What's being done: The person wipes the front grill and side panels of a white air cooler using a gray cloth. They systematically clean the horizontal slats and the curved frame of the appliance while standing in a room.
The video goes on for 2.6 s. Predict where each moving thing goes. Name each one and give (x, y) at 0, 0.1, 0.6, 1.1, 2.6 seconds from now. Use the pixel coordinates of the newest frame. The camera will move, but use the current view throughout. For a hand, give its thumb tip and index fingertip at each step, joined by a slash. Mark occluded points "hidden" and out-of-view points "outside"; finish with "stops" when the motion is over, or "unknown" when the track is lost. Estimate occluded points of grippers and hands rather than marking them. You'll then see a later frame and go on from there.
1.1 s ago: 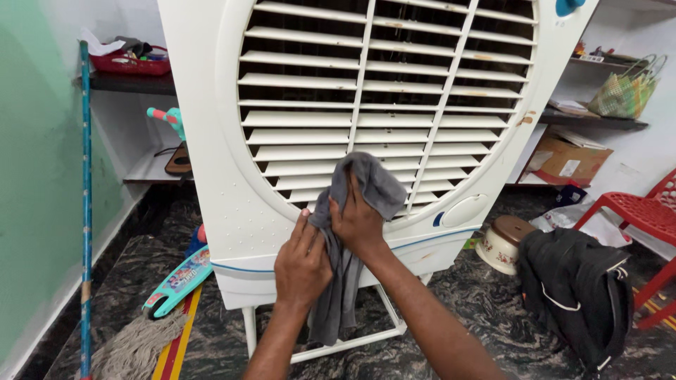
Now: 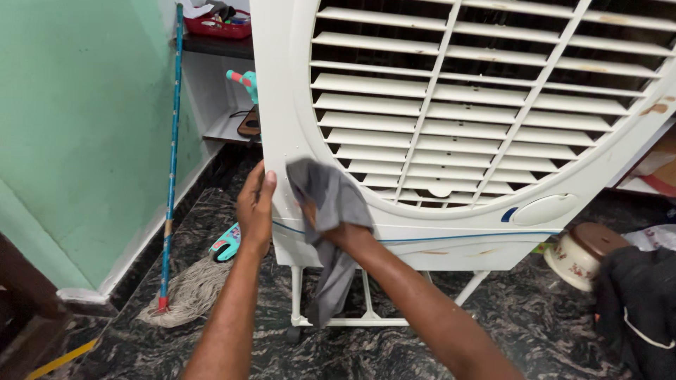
gray cloth: (332, 220) (339, 235) (348, 209) (370, 235) (510, 250)
left hand: (273, 174)/(267, 157) (276, 173)/(268, 158) (292, 181)/(265, 157) (294, 184)/(267, 160) (393, 235)/(395, 209)
right hand: (300, 204)/(307, 176) (312, 222)/(328, 193) (313, 193)/(311, 160) (363, 207)/(360, 194) (531, 211)/(540, 188)

